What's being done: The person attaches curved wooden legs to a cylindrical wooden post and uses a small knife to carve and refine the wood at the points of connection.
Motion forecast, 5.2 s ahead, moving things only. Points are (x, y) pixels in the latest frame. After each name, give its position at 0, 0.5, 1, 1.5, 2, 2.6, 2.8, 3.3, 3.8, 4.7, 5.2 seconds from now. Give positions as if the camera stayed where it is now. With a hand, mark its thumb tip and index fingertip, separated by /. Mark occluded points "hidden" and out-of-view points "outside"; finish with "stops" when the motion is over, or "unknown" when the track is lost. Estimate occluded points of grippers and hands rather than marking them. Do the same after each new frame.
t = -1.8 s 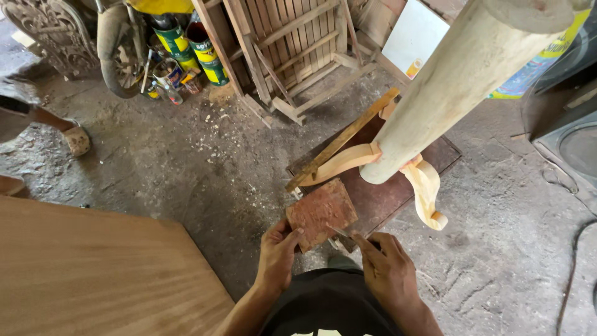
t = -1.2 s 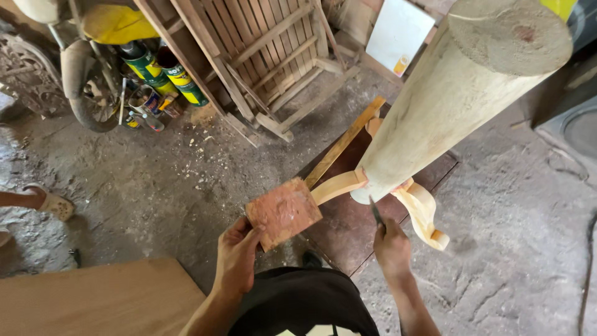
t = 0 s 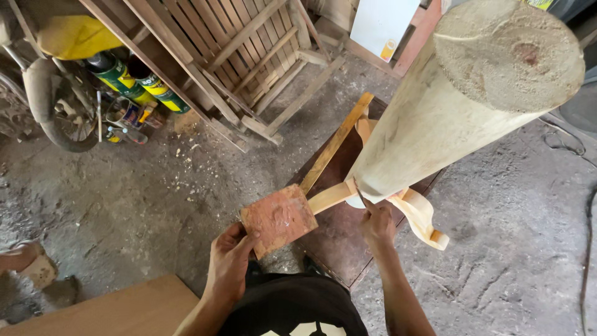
small square board with pink putty: (279, 220) (284, 217) (279, 218) (249, 196) (239, 185) (237, 177) (221, 157) (225, 120) (248, 107) (318, 110) (362, 114)
small dark knife: (364, 200) (363, 196) (356, 198) (346, 231) (291, 234) (241, 201) (233, 188) (238, 163) (272, 171) (327, 235) (346, 197)
left hand: (256, 230)/(260, 224) (261, 228)/(265, 222) (256, 228)/(262, 223) (222, 196)/(232, 199) (216, 190)/(219, 192) (213, 181)/(218, 181) (196, 159)/(203, 159) (203, 114)/(212, 112) (229, 94)/(236, 98) (312, 87)/(318, 94) (361, 91)/(362, 97)
right hand: (367, 212)/(364, 199) (360, 210)/(360, 192) (350, 209)/(350, 193) (347, 238)/(349, 226) (294, 245)/(296, 231) (244, 212)/(240, 195) (237, 202)/(239, 188) (235, 174)/(242, 167) (268, 179)/(275, 177) (318, 240)/(326, 241) (334, 200)/(346, 203)

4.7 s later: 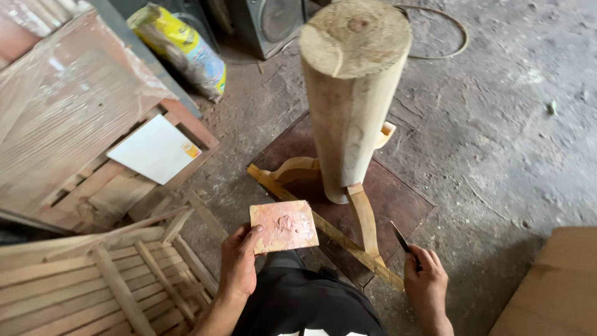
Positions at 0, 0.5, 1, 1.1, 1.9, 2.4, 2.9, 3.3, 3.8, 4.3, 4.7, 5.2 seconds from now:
small square board with pink putty: (284, 226) (300, 183) (279, 175) (280, 171) (280, 186) (280, 186) (278, 187) (279, 186) (281, 186) (281, 184) stops
small dark knife: (404, 245) (366, 217) (359, 203) (358, 202) (361, 204) (359, 200) (341, 236) (355, 217) (363, 218) (360, 212) (358, 207) (355, 211)
left hand: (258, 227)/(264, 222) (276, 179)/(281, 179) (265, 161)/(269, 162) (265, 157)/(270, 158) (265, 170)/(271, 172) (264, 172)/(271, 172) (264, 172)/(271, 171) (265, 172)/(270, 172) (265, 173)/(269, 174) (266, 170)/(272, 170) stops
right hand: (410, 254)/(410, 246) (369, 230)/(372, 219) (350, 207)/(362, 202) (350, 203)/(362, 200) (352, 212)/(360, 205) (344, 204)/(351, 198) (336, 240)/(341, 235) (349, 221)/(355, 217) (354, 226)/(366, 219) (350, 210)/(365, 207) (346, 208)/(359, 205) (344, 212)/(356, 208)

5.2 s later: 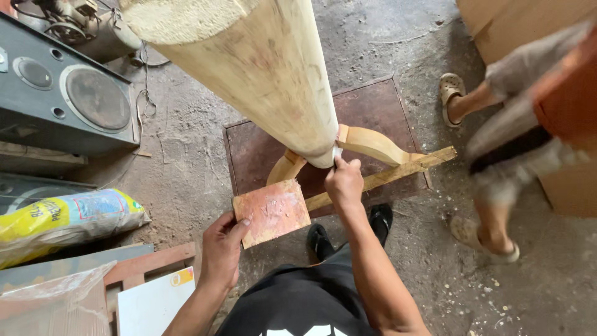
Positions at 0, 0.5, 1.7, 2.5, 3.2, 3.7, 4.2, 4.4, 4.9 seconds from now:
small square board with pink putty: (271, 212) (269, 211) (270, 207) (254, 200) (207, 175) (160, 150) (188, 137) (187, 176) (215, 231)
small dark knife: (337, 157) (345, 156) (340, 156) (343, 195) (351, 132) (321, 104) (322, 85) (302, 95) (280, 109)
wooden post with curved legs and brace strip: (275, 89) (275, 89) (275, 89) (275, 89) (275, 89) (275, 89) (204, 32) (192, 67) (179, 135)
left hand: (248, 222)/(251, 216) (245, 220)/(250, 214) (247, 221)/(251, 217) (228, 221)/(230, 220) (210, 201)/(205, 199) (172, 168)/(161, 165) (184, 148)/(187, 147) (183, 181)/(180, 185) (222, 240)/(221, 246)
right hand: (331, 168)/(334, 154) (343, 165)/(344, 151) (342, 168)/(341, 155) (353, 210)/(352, 196) (362, 147)/(360, 139) (327, 115)/(327, 120) (323, 93)/(321, 102) (303, 97)/(303, 104) (283, 112)/(288, 116)

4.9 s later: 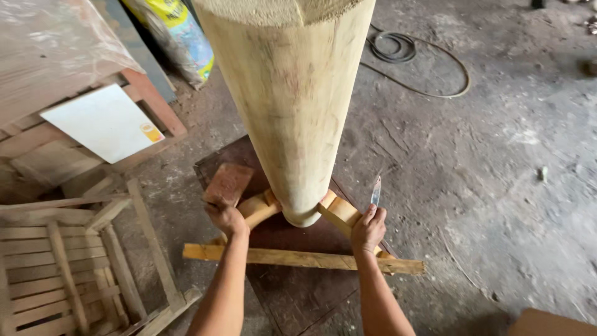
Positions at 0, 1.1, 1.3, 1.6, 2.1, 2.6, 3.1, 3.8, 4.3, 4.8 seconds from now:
small square board with pink putty: (229, 185) (292, 299) outside (327, 310) (289, 257) stops
small dark knife: (375, 198) (352, 247) (373, 304) (354, 279) (308, 249) (338, 220) (295, 215) (285, 209) stops
wooden post with curved legs and brace strip: (294, 117) (238, 147) stops
left hand: (219, 196)/(215, 197) (290, 329)/(285, 324) (314, 335)/(313, 333) (300, 311)/(300, 311) (282, 275)/(268, 273) (268, 270)/(252, 272) (242, 221)/(220, 222) stops
right hand: (374, 203)/(372, 210) (356, 252)/(358, 255) (351, 279)/(352, 280) (344, 274)/(341, 270) (328, 245)/(313, 246) (341, 229)/(339, 223) (283, 217)/(288, 213) (276, 208)/(274, 203) stops

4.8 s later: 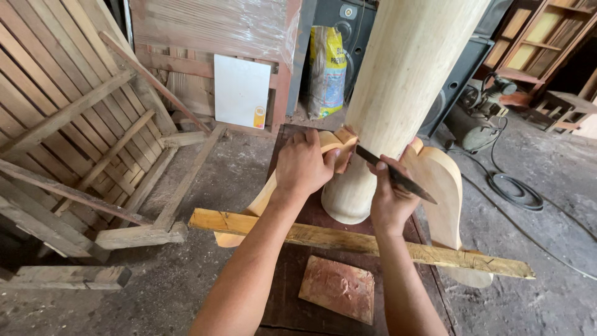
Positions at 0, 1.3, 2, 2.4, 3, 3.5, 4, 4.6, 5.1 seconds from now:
small dark knife: (396, 175) (395, 188) (432, 226) (415, 315) (405, 305) (384, 310) (406, 299) (399, 192) (383, 157)
left hand: (335, 151)/(312, 139) (336, 152)/(311, 137) (328, 174)/(322, 123) (309, 274)/(307, 258) (257, 291)/(246, 285) (335, 324)/(319, 268) (326, 267)/(313, 243) (348, 153)/(328, 132) (346, 157)/(324, 135)
right hand: (383, 168)/(384, 162) (376, 182)/(377, 174) (408, 223)/(407, 219) (424, 320)/(423, 310) (415, 317)/(413, 307) (407, 325)/(390, 311) (419, 308)/(417, 302) (409, 210)/(406, 192) (387, 177)/(382, 156)

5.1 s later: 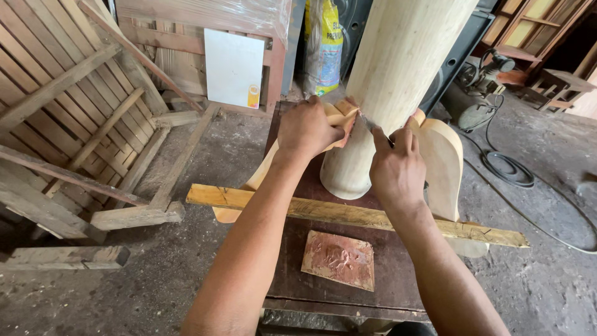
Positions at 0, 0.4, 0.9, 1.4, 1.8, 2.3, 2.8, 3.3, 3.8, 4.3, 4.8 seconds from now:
small dark knife: (377, 131) (374, 131) (363, 144) (368, 147) (367, 144) (370, 141) (362, 141) (359, 143) (367, 133) (369, 136) (371, 216)
right hand: (381, 150)/(376, 129) (375, 155)/(373, 132) (369, 164)/(366, 140) (372, 161)/(371, 146) (373, 155)/(374, 148) (379, 161)/(375, 146) (369, 164)/(366, 140) (363, 166)/(362, 142) (369, 156)/(365, 135) (381, 154)/(365, 135) (395, 223)/(372, 210)

